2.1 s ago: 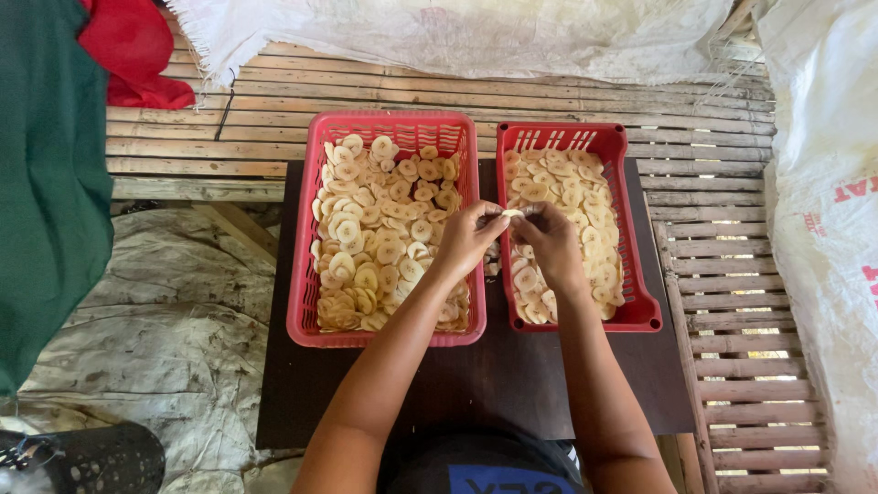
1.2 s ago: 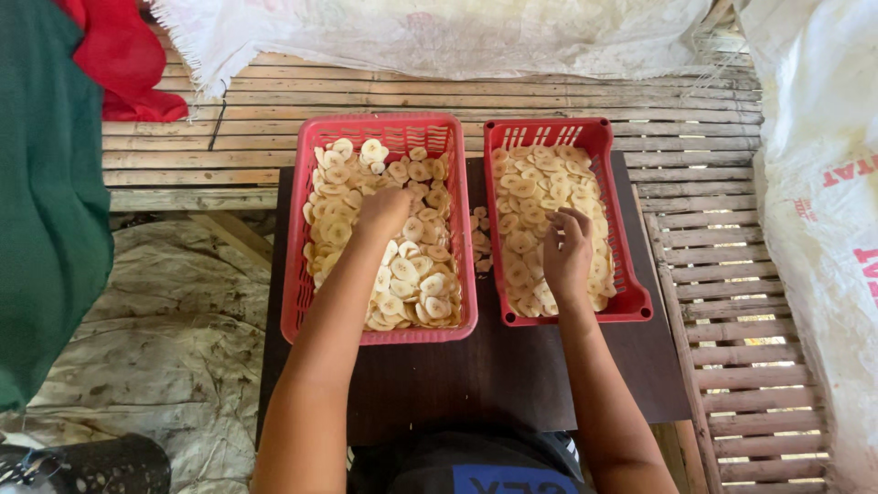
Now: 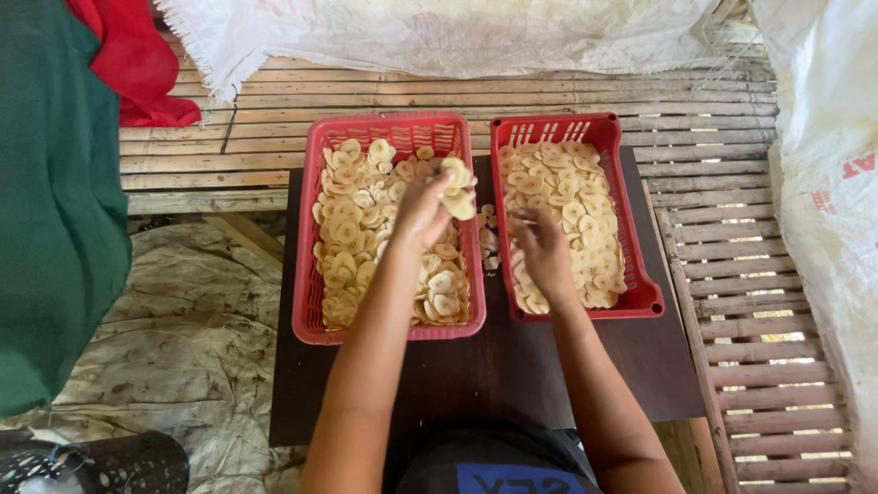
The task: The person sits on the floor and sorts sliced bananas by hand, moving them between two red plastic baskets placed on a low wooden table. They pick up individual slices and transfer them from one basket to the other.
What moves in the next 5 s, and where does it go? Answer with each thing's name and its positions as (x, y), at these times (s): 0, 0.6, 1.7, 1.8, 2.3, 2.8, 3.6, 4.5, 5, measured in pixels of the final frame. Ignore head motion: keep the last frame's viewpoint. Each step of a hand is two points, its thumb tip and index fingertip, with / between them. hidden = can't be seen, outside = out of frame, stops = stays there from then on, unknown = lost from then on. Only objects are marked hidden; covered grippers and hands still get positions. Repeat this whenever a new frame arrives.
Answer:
small stack of banana slices: (457, 188) (520, 216) (520, 221) (521, 222) (513, 222) (515, 212) (522, 224) (516, 220) (526, 226)
left hand: (453, 168)/(459, 166) (507, 200)/(516, 195) (522, 216)/(528, 211) (523, 217)/(528, 212) (509, 219)/(517, 201) (508, 225)/(519, 195) (528, 231)/(530, 214) (506, 205)/(522, 207) (520, 211)/(538, 223)
right hand: (516, 224)/(517, 214) (542, 215)/(541, 208) (543, 224)/(547, 220) (547, 221)/(549, 221) (587, 228)/(600, 214) (529, 227)/(538, 222) (559, 214)/(569, 210) (568, 227)/(574, 225) (535, 223)/(541, 213)

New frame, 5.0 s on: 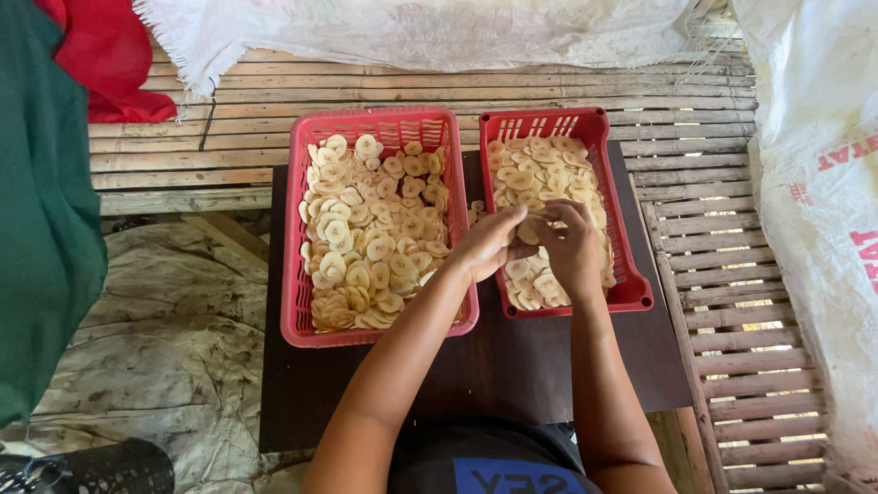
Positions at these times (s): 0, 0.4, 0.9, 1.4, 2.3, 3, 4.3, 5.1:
small stack of banana slices: (525, 222) (523, 221) (528, 220) (528, 220) (509, 230) hidden hidden hidden
handful of banana slices: hidden hidden hidden (335, 224) (335, 224) (335, 224) (346, 189) (477, 189)
left hand: (519, 206)/(537, 218) (519, 222)/(529, 208) (523, 223)/(532, 208) (523, 222)/(527, 207) (499, 195)/(523, 198) (412, 202)/(405, 184) (352, 193)/(350, 177) (493, 213)/(485, 192)
right hand: (535, 219)/(542, 209) (573, 241)/(583, 225) (533, 231)/(532, 225) (559, 230)/(558, 225) (562, 225)/(566, 214) (552, 216)/(553, 205) (551, 222)/(548, 213) (530, 200)/(527, 192)

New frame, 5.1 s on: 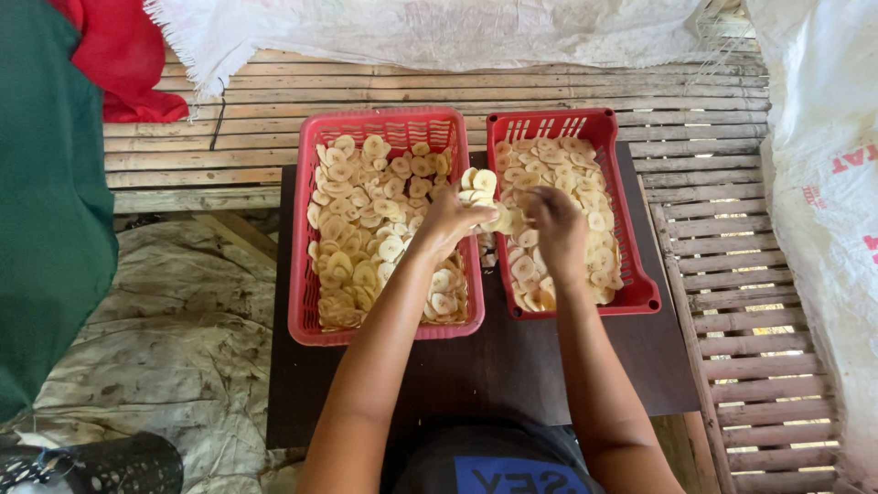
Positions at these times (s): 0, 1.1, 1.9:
left hand: (495, 213)/(488, 192) (507, 217)/(500, 192) (507, 214)/(504, 200)
right hand: (533, 200)/(530, 193) (540, 217)/(537, 211) (588, 209)/(585, 197)

